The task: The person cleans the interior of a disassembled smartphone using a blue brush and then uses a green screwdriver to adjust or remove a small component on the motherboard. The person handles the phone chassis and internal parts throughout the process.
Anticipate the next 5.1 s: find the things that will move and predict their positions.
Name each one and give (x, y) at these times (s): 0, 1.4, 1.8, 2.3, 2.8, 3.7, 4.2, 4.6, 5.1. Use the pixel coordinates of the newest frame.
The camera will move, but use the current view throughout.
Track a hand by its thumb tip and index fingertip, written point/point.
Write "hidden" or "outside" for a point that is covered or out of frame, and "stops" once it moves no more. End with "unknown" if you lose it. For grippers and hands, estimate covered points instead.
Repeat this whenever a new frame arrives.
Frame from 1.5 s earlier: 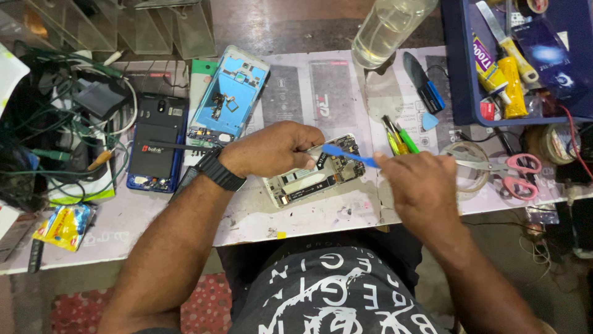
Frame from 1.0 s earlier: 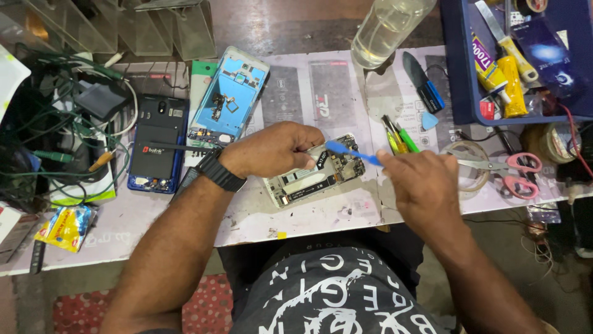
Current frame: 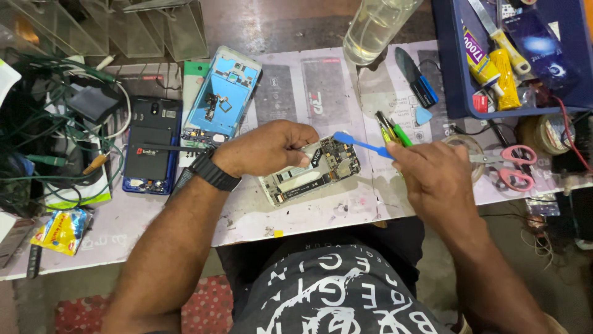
blue toothbrush: (386, 153) (389, 155) (372, 173) (374, 174) (371, 176) (383, 177) (384, 180) (380, 181) (392, 172)
right hand: (400, 167)/(391, 150) (396, 168)/(389, 152) (391, 183)/(377, 166) (393, 184)/(380, 168) (390, 186)/(376, 169) (394, 185)/(382, 171) (402, 188)/(388, 175) (394, 190)/(382, 175) (407, 182)/(393, 167)

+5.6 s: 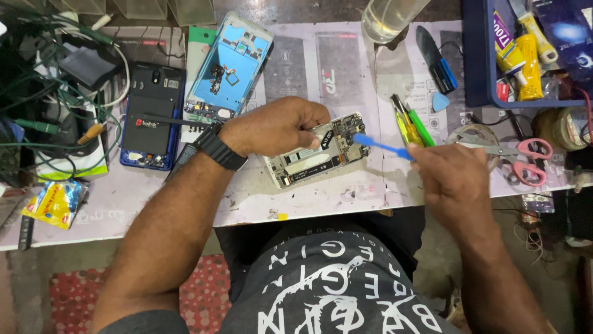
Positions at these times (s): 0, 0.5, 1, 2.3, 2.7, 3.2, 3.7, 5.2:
blue toothbrush: (407, 154) (401, 150) (398, 149) (388, 142) (401, 141) (405, 162) (403, 171) (407, 93)
right hand: (421, 164)/(409, 148) (412, 161)/(403, 146) (409, 161)/(402, 143) (398, 155)/(392, 137) (409, 153)/(406, 135) (420, 174)/(412, 156) (418, 183)/(410, 166) (379, 128)/(402, 99)

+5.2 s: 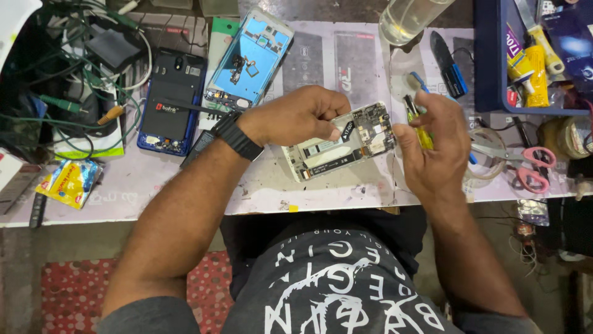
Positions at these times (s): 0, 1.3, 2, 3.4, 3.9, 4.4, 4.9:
blue toothbrush: (426, 93) (443, 109) stops
left hand: (340, 139)/(339, 133) (343, 124)/(350, 118) (346, 121)/(354, 114) (348, 116)/(351, 115) (348, 120)/(345, 122) (348, 120)/(337, 123) (348, 115)/(346, 117)
right hand: (396, 125)/(422, 98) (366, 123)/(365, 93) (377, 124)/(368, 93) (358, 126)/(359, 93) (354, 127)/(354, 96) stops

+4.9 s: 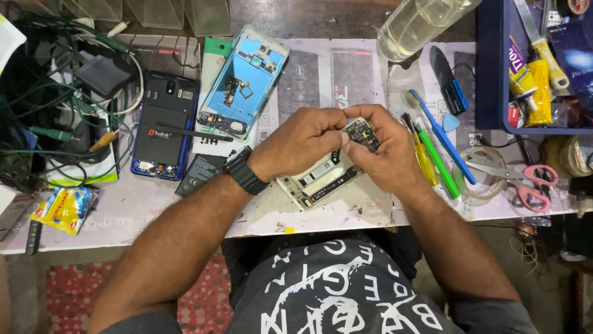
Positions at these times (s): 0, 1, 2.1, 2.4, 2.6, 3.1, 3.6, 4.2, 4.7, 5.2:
opened white smartphone with exposed motherboard: (329, 166) (343, 155) (334, 158) (333, 159) (333, 158) (332, 157) (337, 157) (344, 155) (348, 159) (349, 153)
left hand: (343, 138)/(341, 139) (352, 139)/(349, 129) (353, 149)/(345, 125) (353, 150)/(345, 128) (352, 148)/(343, 127) (345, 129)/(338, 124) (344, 136)/(349, 123) (350, 136)/(350, 130) (355, 141)/(356, 135) (356, 133)/(356, 128)
right hand: (346, 146)/(346, 116) (370, 155)/(365, 113) (360, 155)/(355, 119) (358, 155)/(353, 119) (357, 153)/(353, 117) (355, 153)/(354, 114) (363, 148)/(357, 115) (362, 148)/(364, 115) (362, 141)/(365, 124) (379, 127)/(373, 126)

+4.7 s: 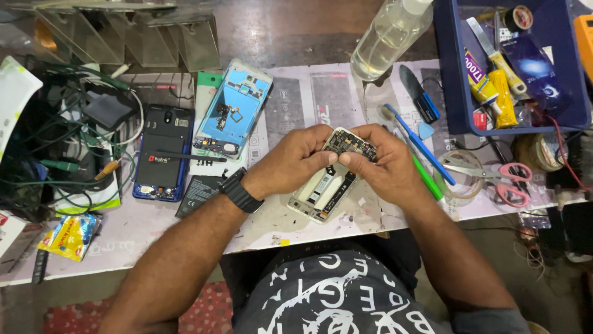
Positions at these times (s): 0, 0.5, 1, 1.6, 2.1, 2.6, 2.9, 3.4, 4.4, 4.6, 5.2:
opened white smartphone with exposed motherboard: (332, 174) (332, 169) (354, 160) (355, 178) (354, 181) (354, 181) (353, 181) (354, 184) (342, 154) (340, 145) (334, 132)
left hand: (336, 157)/(337, 152) (336, 150)/(336, 146) (337, 158)/(356, 142) (348, 176)/(358, 161) (349, 183)/(355, 164) (348, 183)/(354, 164) (349, 182)/(354, 164) (350, 184)/(354, 166) (339, 161)/(345, 141) (332, 150)/(342, 128) (329, 138)/(326, 125)
right hand: (343, 158)/(344, 142) (357, 143)/(352, 144) (377, 137)/(367, 120) (374, 149)/(361, 131) (371, 152)/(358, 135) (371, 152)/(358, 135) (370, 153)/(357, 135) (371, 155)/(358, 139) (372, 136)/(365, 120) (367, 136)/(359, 120) (346, 176)/(342, 146)

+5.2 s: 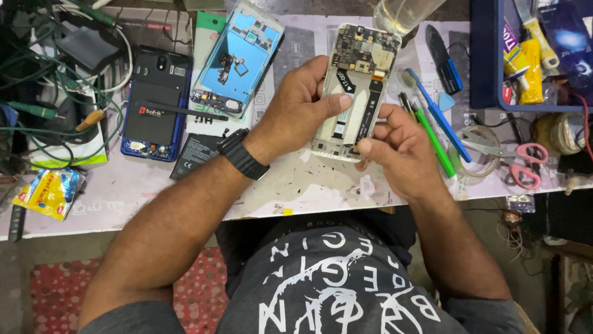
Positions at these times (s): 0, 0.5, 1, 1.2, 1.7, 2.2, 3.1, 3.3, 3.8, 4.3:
opened white smartphone with exposed motherboard: (356, 94) (376, 75) (361, 151) (363, 132) (358, 83) (351, 93) stops
left hand: (350, 100)/(347, 85) (324, 42)/(348, 39) (365, 148)/(373, 128) (328, 71)/(359, 80) (345, 106)/(353, 65) (342, 111)/(353, 66) (346, 111)/(352, 87) stops
right hand: (364, 145)/(362, 111) (403, 132)/(408, 113) (403, 144)/(400, 131) (419, 131)/(417, 119) (395, 138)/(401, 116) (371, 161)/(381, 143) (363, 160)/(373, 145) (364, 160)/(377, 143) (370, 156)/(371, 133) (395, 142)/(388, 130)

